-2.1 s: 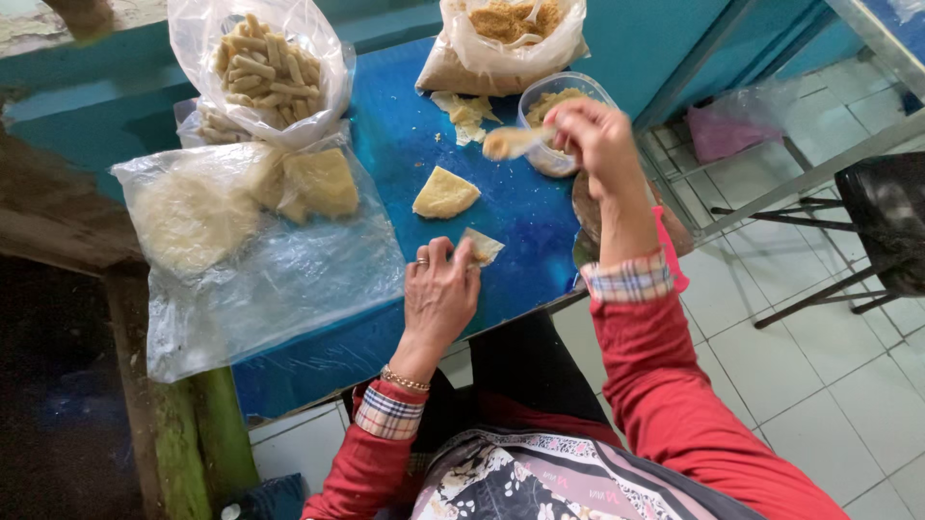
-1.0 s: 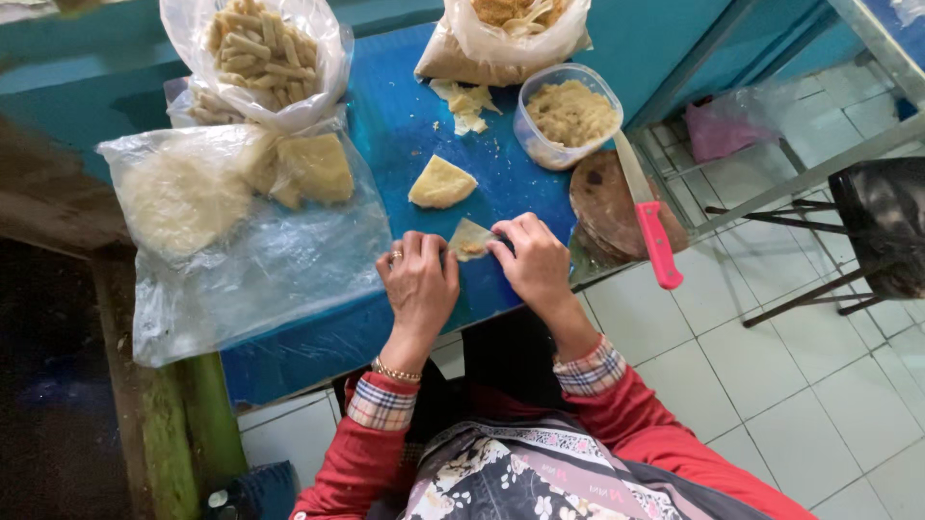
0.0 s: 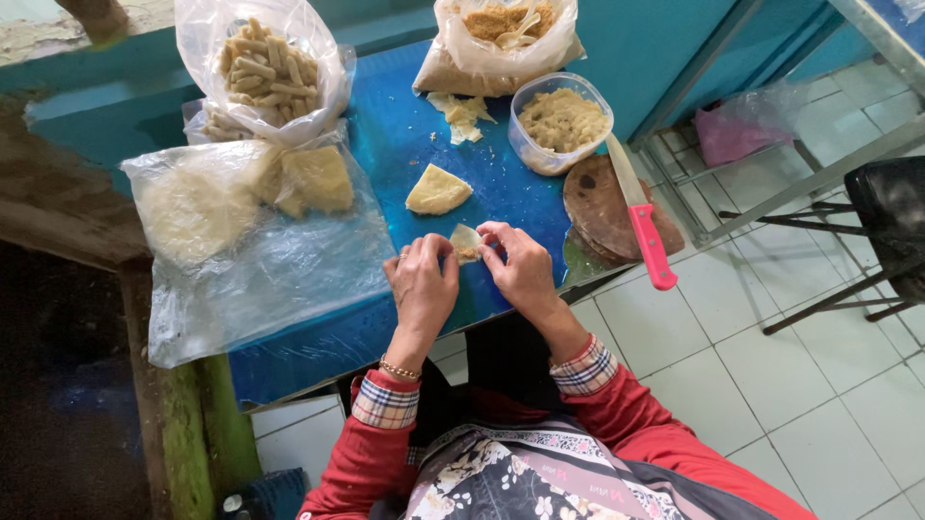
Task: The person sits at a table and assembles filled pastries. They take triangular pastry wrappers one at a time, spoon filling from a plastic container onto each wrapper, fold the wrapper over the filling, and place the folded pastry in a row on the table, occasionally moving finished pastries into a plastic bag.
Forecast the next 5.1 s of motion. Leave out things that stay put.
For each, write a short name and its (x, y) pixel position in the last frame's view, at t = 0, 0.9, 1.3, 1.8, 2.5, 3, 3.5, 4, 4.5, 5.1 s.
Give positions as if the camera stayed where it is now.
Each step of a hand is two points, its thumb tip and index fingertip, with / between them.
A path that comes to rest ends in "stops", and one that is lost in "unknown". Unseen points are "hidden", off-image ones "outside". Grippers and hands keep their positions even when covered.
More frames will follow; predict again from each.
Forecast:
pastry wrapper with filling: (465, 244) (467, 253) (468, 253) (466, 257) (471, 252) (474, 252) (473, 217) hidden hidden hidden
thin stack of triangular wrappers: hidden hidden hidden hidden hidden hidden hidden hidden (439, 174) (488, 137)
left hand: (452, 252)/(447, 250) (457, 263)/(461, 261) (460, 255)/(448, 247) (455, 252)/(449, 246) (468, 257)/(466, 258) (469, 262)/(468, 260) (436, 240)/(442, 224) (439, 229)/(440, 213) (411, 186)/(416, 178) (418, 170)/(414, 169)
right hand: (481, 247)/(482, 229) (471, 266)/(475, 261) (475, 268)/(471, 261) (475, 269)/(472, 262) (473, 265)/(478, 257) (478, 266)/(478, 249) (467, 221)/(465, 211) (377, 77)/(380, 70) (450, 184)/(450, 177) (503, 133)/(500, 133)

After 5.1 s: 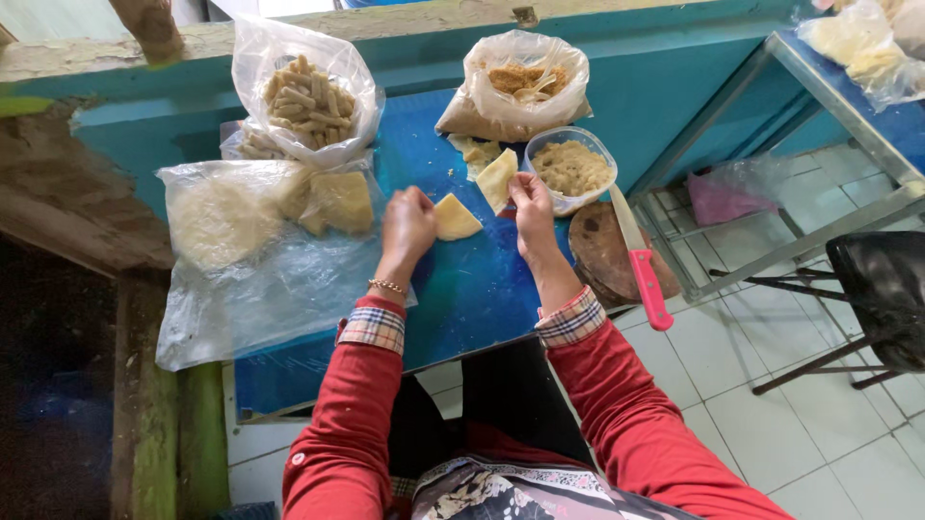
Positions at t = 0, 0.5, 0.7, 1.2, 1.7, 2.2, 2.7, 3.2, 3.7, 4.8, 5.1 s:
thick stack of triangular wrappers: (455, 220) (452, 215) (421, 200) (408, 195) stops
thin stack of triangular wrappers: (497, 179) (496, 182) (488, 184) (454, 236) (458, 244) (422, 215) (454, 224) (461, 233) (462, 240) (428, 218) (437, 224)
triangular pastry wrapper: hidden hidden hidden hidden (466, 222) (458, 216) (464, 248) stops
triangular pastry wrapper: hidden hidden hidden hidden hidden hidden hidden hidden (471, 234) (471, 252) (470, 266)
left hand: (429, 203)/(425, 203) (442, 207)/(420, 189) (396, 185)/(393, 169) (442, 222)/(446, 215) (448, 240)/(448, 221) (410, 214)/(405, 194) (448, 224)/(447, 204) (458, 235)/(459, 215) (457, 227)/(458, 218) (420, 213)/(417, 198) (428, 218)/(427, 203)
right hand: (512, 177)/(509, 177) (508, 181)/(506, 181) (500, 181)/(499, 181) (458, 236)/(461, 232) (480, 209)/(478, 214) (475, 224)/(473, 207) (487, 238)/(492, 220) (476, 231)/(471, 220) (481, 237)/(474, 235) (486, 262)/(487, 258) (470, 284)/(468, 268)

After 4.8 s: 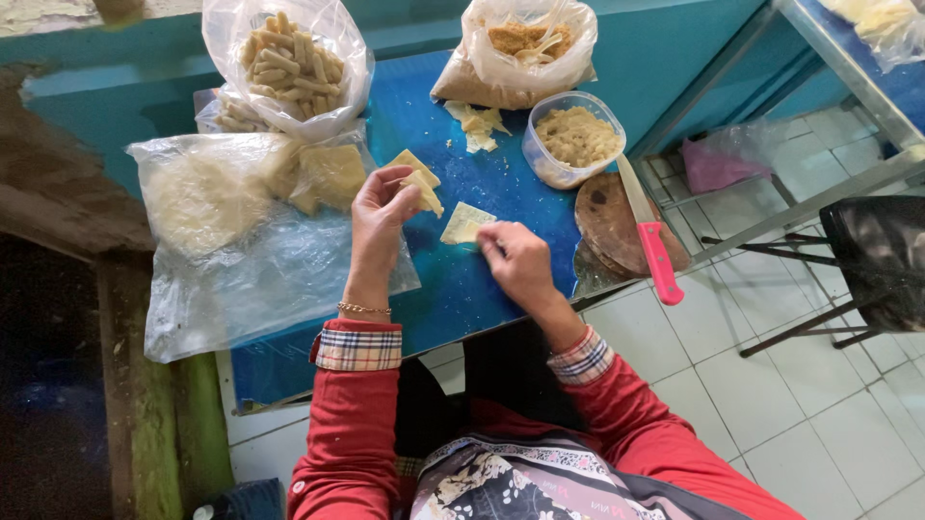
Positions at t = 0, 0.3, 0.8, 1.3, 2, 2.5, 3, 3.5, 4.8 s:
thin stack of triangular wrappers: (423, 192) (433, 198) (460, 214) (463, 224) (459, 214) (438, 208) (444, 212) (458, 225) (441, 221)
triangular pastry wrapper: hidden hidden hidden (476, 222) (509, 217) (482, 255) stops
left hand: (414, 187)/(410, 171) (423, 192)/(421, 176) (460, 219)/(463, 192) (464, 219)/(465, 196) (441, 206)/(443, 185) (431, 199)/(432, 177) (443, 207)/(444, 186) (463, 221)/(465, 200) (442, 210)/(445, 190)
right hand: (485, 238)/(485, 233) (469, 261)/(467, 244) (469, 224)/(476, 211) (486, 220)/(476, 219) (530, 222)/(525, 212) (481, 276)/(474, 257) (478, 281)/(475, 261) (462, 243)/(474, 223) (487, 281)/(486, 268)

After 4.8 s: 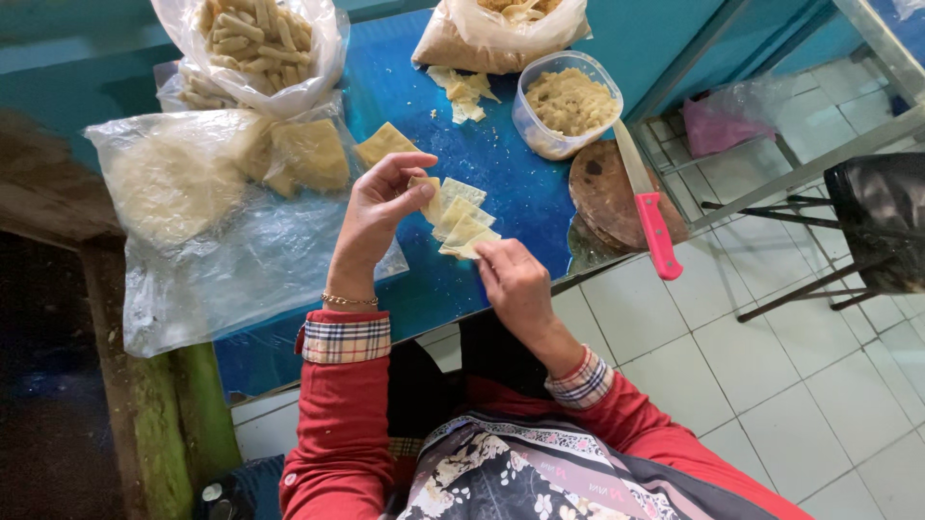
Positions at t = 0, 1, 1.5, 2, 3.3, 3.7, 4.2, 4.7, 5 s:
thin stack of triangular wrappers: (429, 198) (470, 250) (461, 264) hidden hidden hidden hidden hidden hidden
triangular pastry wrapper: hidden hidden (494, 250) (471, 259) (476, 269) stops
triangular pastry wrapper: hidden hidden hidden (406, 282) (487, 294) stops
left hand: (430, 186)/(432, 164) (463, 260)/(460, 229) (427, 275)/(428, 254) (387, 286)/(382, 266) (466, 298)/(462, 295) (463, 294)/(456, 294) (466, 297)/(464, 292) stops
right hand: (480, 258)/(478, 245) (485, 253)/(483, 245) (512, 239)/(502, 234) (486, 264)/(490, 257) (495, 274)/(492, 265) (482, 268)/(484, 259) (520, 201)/(520, 189) (549, 148)/(565, 120) (550, 151)/(566, 122)

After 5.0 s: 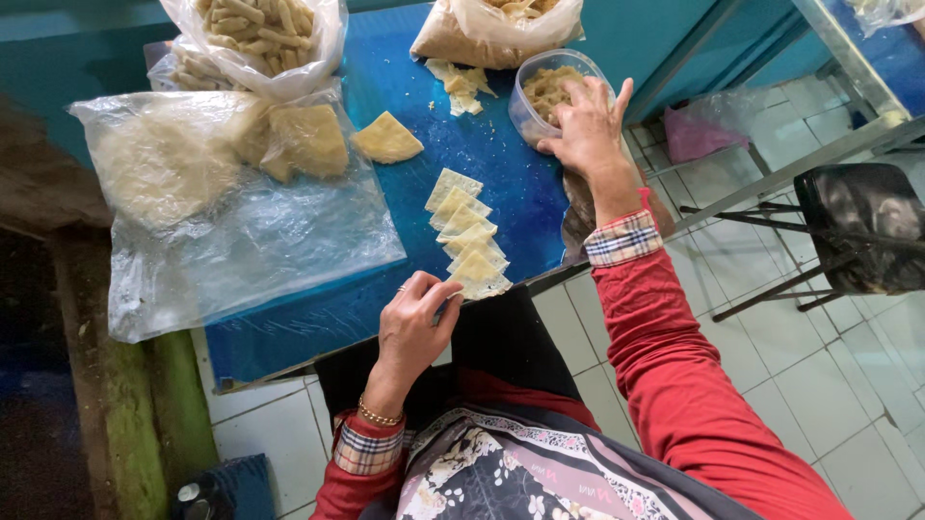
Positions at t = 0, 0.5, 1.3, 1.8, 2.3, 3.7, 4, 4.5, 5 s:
right hand: (540, 150)/(556, 123) (539, 143)/(559, 111) (547, 145)/(554, 133) (543, 151)/(545, 126) (551, 145)/(535, 137) (506, 189)/(458, 179) (492, 181)/(448, 172) (501, 161)/(452, 152) (489, 166)/(442, 164)

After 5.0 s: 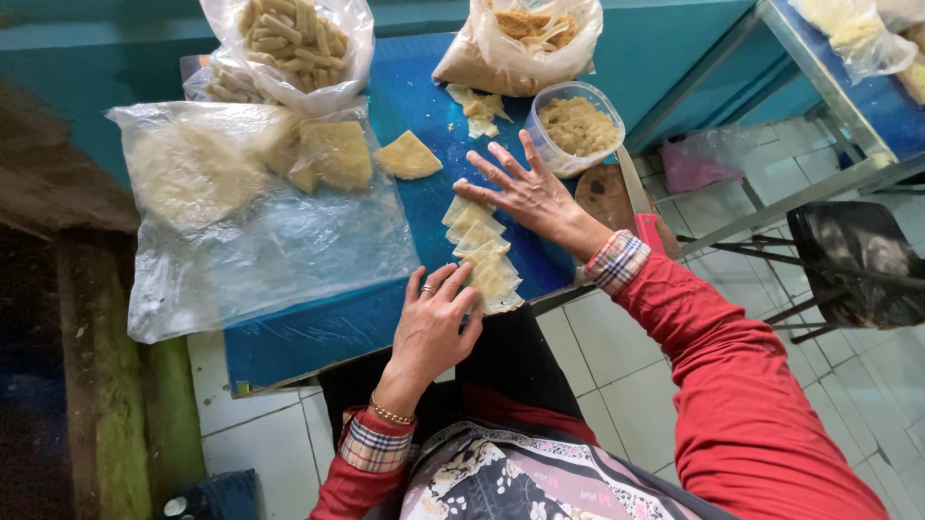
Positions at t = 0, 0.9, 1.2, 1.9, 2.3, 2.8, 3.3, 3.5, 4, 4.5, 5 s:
small plastic spoon: (551, 30) (551, 30) (551, 30) (551, 30) (551, 30) (551, 30) (551, 30) (549, 35) (538, 31) (529, 28) (514, 44)
right hand: (499, 187)/(454, 183) (529, 287)/(488, 285) (534, 260)/(480, 262) (549, 171)/(537, 122) (577, 203)/(570, 169) (572, 207)/(557, 165) (575, 209)/(549, 202) (550, 47)/(552, 34) (519, 26)/(520, 26) (553, 18)/(544, 20) (521, 30)/(514, 31)

